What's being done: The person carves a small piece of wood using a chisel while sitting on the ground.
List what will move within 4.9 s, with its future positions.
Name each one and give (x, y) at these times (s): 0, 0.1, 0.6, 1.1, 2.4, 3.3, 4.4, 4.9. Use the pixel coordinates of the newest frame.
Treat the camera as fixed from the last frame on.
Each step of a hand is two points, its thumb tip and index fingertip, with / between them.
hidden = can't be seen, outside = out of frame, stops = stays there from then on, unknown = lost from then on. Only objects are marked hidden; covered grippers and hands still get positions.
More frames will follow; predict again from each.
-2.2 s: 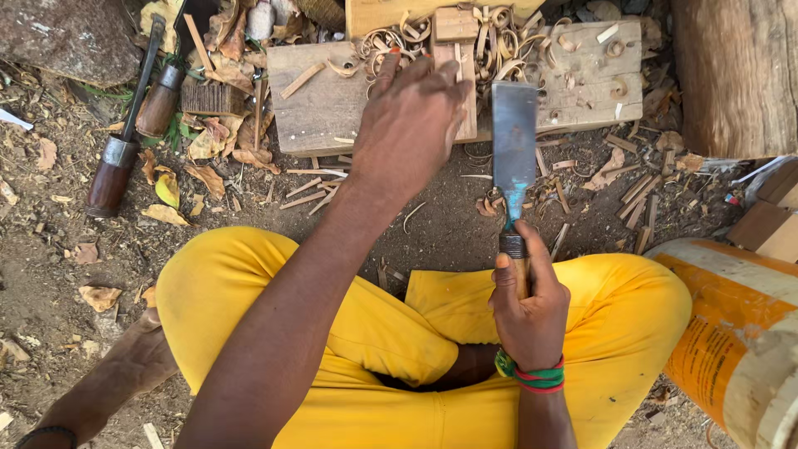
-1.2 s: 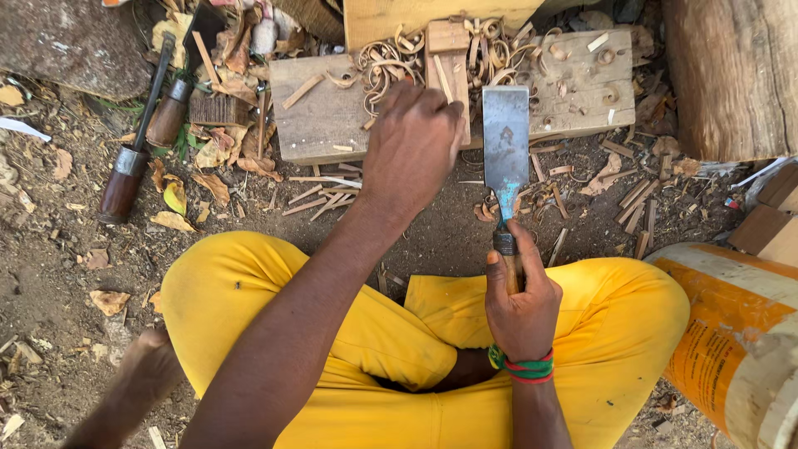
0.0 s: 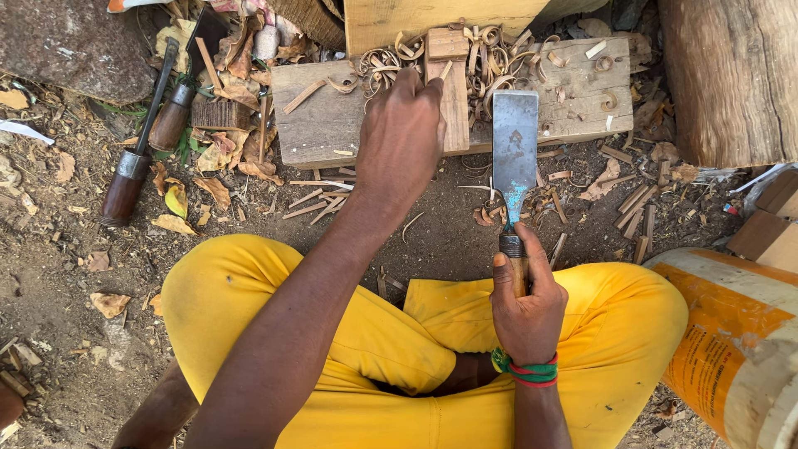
wide flat chisel with blue-stained blade: (514, 195) (512, 195) (513, 194) (509, 195) (472, 203) (468, 175) (511, 210) (495, 207)
thin pale wood strip: (444, 74) (444, 75) (451, 78) (451, 75) (453, 66) (451, 57) (451, 72) (449, 70)
left hand: (419, 115)/(427, 90) (427, 119)/(431, 92) (464, 129)/(449, 101) (441, 125)/(451, 91) (419, 134)/(452, 91) (432, 125)/(439, 111) (451, 128)/(450, 99) (439, 125)/(443, 97)
right hand: (498, 255)/(519, 226) (496, 255)/(518, 226) (496, 254)/(517, 226) (496, 260)/(514, 229) (460, 278)/(479, 225) (457, 251)/(475, 191) (489, 274)/(507, 237) (479, 271)/(493, 237)

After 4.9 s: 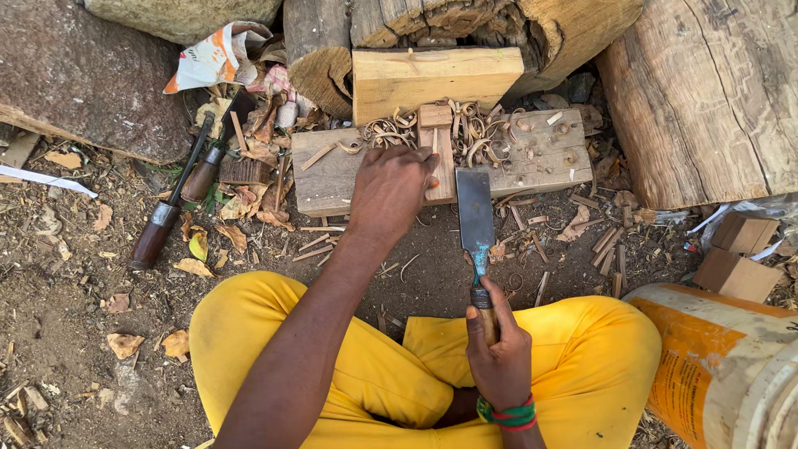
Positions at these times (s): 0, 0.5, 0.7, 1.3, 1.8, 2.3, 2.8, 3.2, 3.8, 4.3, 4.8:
wide flat chisel with blue-stained blade: (479, 253) (468, 266) (460, 263) (450, 233) (443, 203) (490, 251) (489, 253) (497, 260) (492, 228) (458, 257) (466, 251)
thin pale wood strip: (435, 143) (437, 151) (436, 150) (431, 141) (432, 148) (432, 154) (414, 176) (383, 211) stops
left hand: (429, 186)/(431, 164) (403, 182)/(433, 157) (420, 191)/(435, 158) (423, 187)/(433, 178) (420, 170)/(431, 157) (399, 177)/(424, 138) (397, 189)/(400, 187) (375, 213)/(376, 205) (582, 280)/(579, 275) (584, 240)/(587, 231) (606, 255)/(600, 237)
right hand: (469, 310)/(479, 280) (463, 326)/(477, 292) (457, 325)/(469, 289) (444, 290)/(455, 249) (438, 263)/(445, 223) (480, 310)/(492, 279) (478, 309)/(489, 278) (492, 315)/(499, 284) (473, 325)/(493, 297) (445, 332)/(456, 308) (443, 329)/(459, 302)

